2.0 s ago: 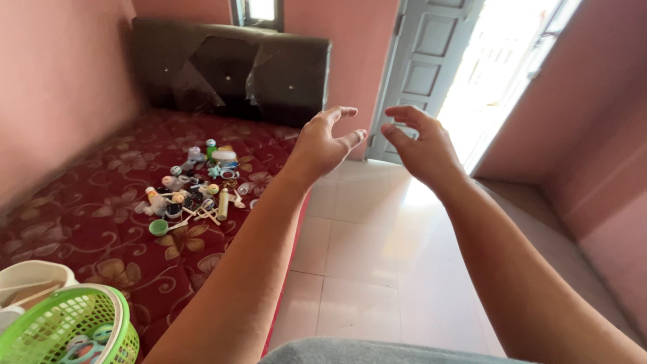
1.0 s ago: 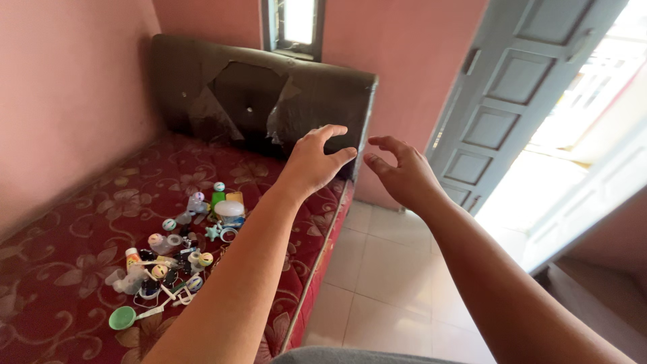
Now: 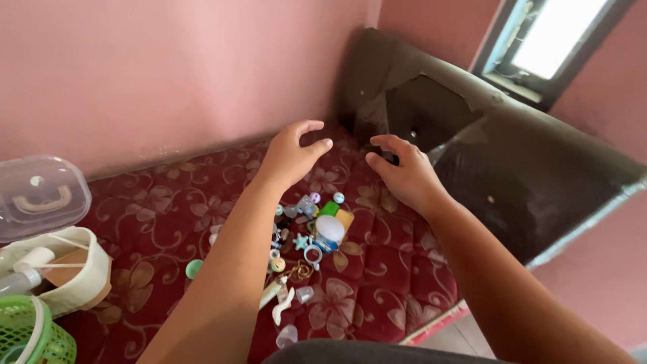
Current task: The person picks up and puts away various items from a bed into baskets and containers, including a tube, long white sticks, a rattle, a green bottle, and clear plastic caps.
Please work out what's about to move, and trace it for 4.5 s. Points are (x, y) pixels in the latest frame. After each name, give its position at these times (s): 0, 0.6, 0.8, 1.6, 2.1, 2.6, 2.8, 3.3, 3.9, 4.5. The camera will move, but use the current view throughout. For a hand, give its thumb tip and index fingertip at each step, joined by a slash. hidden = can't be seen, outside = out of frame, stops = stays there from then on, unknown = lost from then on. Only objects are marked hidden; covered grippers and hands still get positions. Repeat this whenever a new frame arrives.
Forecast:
white curved plastic spoon: (283, 305) (283, 305) (283, 305) (283, 305) hidden hidden hidden (288, 290) (288, 296) (287, 296)
left hand: (328, 143)/(319, 124) (291, 131)/(280, 121) (273, 147)/(261, 139) (283, 237)/(279, 233) (289, 273)/(287, 270) (292, 292)/(290, 286) (288, 295)/(288, 289) (288, 295)/(287, 294) (289, 294)/(288, 293) (287, 312)/(265, 318)
right hand: (369, 158)/(375, 139) (320, 135)/(320, 121) (309, 144)/(307, 129) (309, 226)/(304, 221) (318, 266)/(312, 263) (309, 285)/(303, 274) (305, 292)/(298, 281) (304, 297)/(303, 291) (295, 305)/(288, 283) (295, 306)/(296, 291)

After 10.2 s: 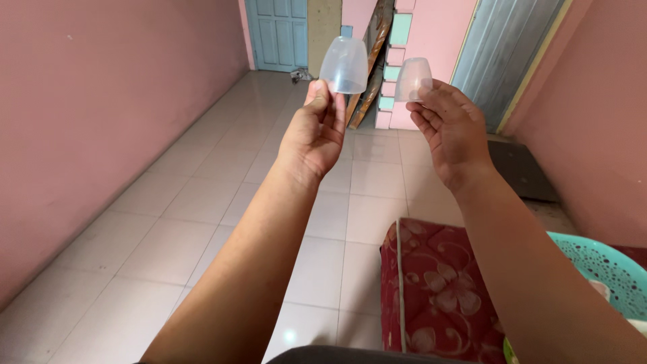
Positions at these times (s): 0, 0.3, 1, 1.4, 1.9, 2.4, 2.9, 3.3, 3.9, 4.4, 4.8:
large clear plastic cap: (344, 66) (347, 54) (393, 25) (411, 20) (458, 10) (514, 7) (574, 6) (636, 13) outside outside outside
small clear plastic cap: (413, 80) (409, 67) (432, 33) (444, 23) (488, 18) (537, 11) (595, 13) outside outside outside outside
left hand: (321, 87)/(325, 81) (327, 70)/(330, 67) (377, 31)/(379, 32) (396, 25)/(398, 25) (443, 15)/(445, 16) (499, 12)/(500, 13) (559, 11)/(561, 13) (621, 16)/(622, 18) outside outside outside
right hand: (428, 91)/(422, 84) (418, 70)/(416, 65) (432, 29)/(433, 28) (443, 20)/(447, 17) (477, 13)/(487, 11) (519, 5)/(531, 4) (578, 9)/(591, 8) (639, 17)/outside outside outside outside

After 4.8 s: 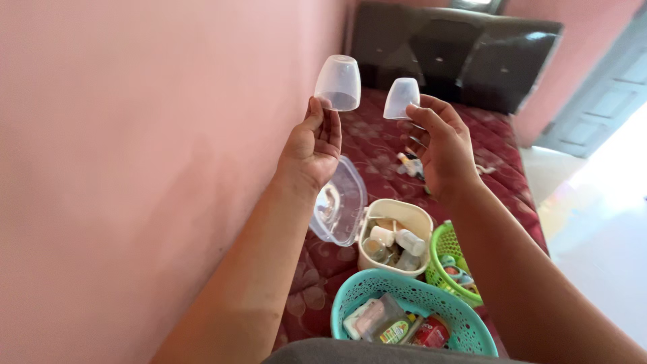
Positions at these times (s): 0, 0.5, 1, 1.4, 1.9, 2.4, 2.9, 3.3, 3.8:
large clear plastic cap: (338, 83) (411, 91) (417, 122) (394, 149) (390, 185) (382, 203) (372, 233) (365, 248) hidden
small clear plastic cap: (401, 98) (460, 99) (461, 136) (423, 210) (409, 243) (391, 249) stops
left hand: (316, 102)/(318, 99) (385, 103)/(390, 102) (396, 132)/(398, 131) (375, 158)/(376, 158) (374, 193)/(374, 192) (367, 210)/(366, 210) (363, 233)/(359, 233) (365, 243)/(360, 242) (372, 231)/(368, 227)
right hand: (415, 109)/(417, 99) (479, 120)/(481, 114) (474, 154)/(475, 152) (432, 220)/(432, 223) (416, 250)/(414, 259) (413, 257)/(413, 267) (421, 254)/(418, 259) (418, 260)/(418, 261) (427, 259)/(428, 256)

